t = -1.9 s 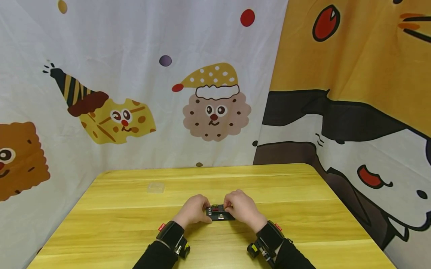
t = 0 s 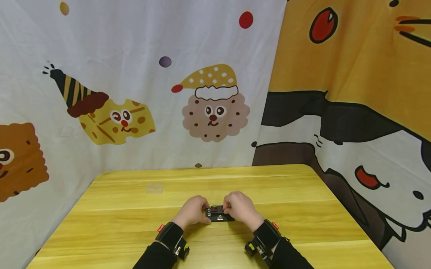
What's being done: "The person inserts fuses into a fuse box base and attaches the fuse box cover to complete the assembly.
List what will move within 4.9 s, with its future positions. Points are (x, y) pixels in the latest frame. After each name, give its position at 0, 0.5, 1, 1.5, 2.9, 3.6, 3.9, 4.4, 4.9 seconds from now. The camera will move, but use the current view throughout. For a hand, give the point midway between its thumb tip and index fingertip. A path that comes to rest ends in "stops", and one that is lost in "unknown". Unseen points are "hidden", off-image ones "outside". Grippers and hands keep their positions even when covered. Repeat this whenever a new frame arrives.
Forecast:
left hand: (211, 219) (211, 218) (211, 218) (211, 218) (211, 218) (210, 215) (203, 208) (189, 198) (175, 189)

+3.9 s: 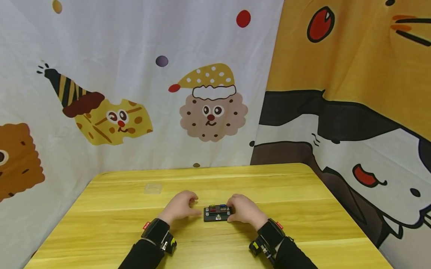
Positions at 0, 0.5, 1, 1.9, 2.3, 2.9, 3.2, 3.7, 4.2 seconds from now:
clear plastic fuse box cover: (153, 188) (153, 188) (153, 188) (154, 189) (154, 189) (160, 190) (170, 189) (186, 193) (200, 195)
left hand: (201, 208) (187, 198) (173, 189) (155, 187) (152, 194) (159, 192) (168, 191) (185, 192) (200, 197)

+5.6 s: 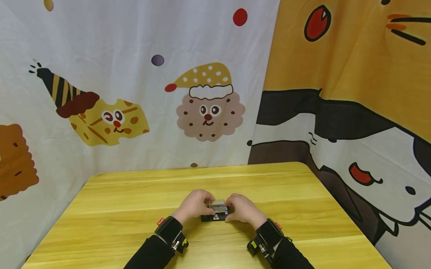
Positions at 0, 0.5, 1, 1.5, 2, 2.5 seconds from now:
right hand: (227, 215) (227, 215) (226, 214) (222, 206) stops

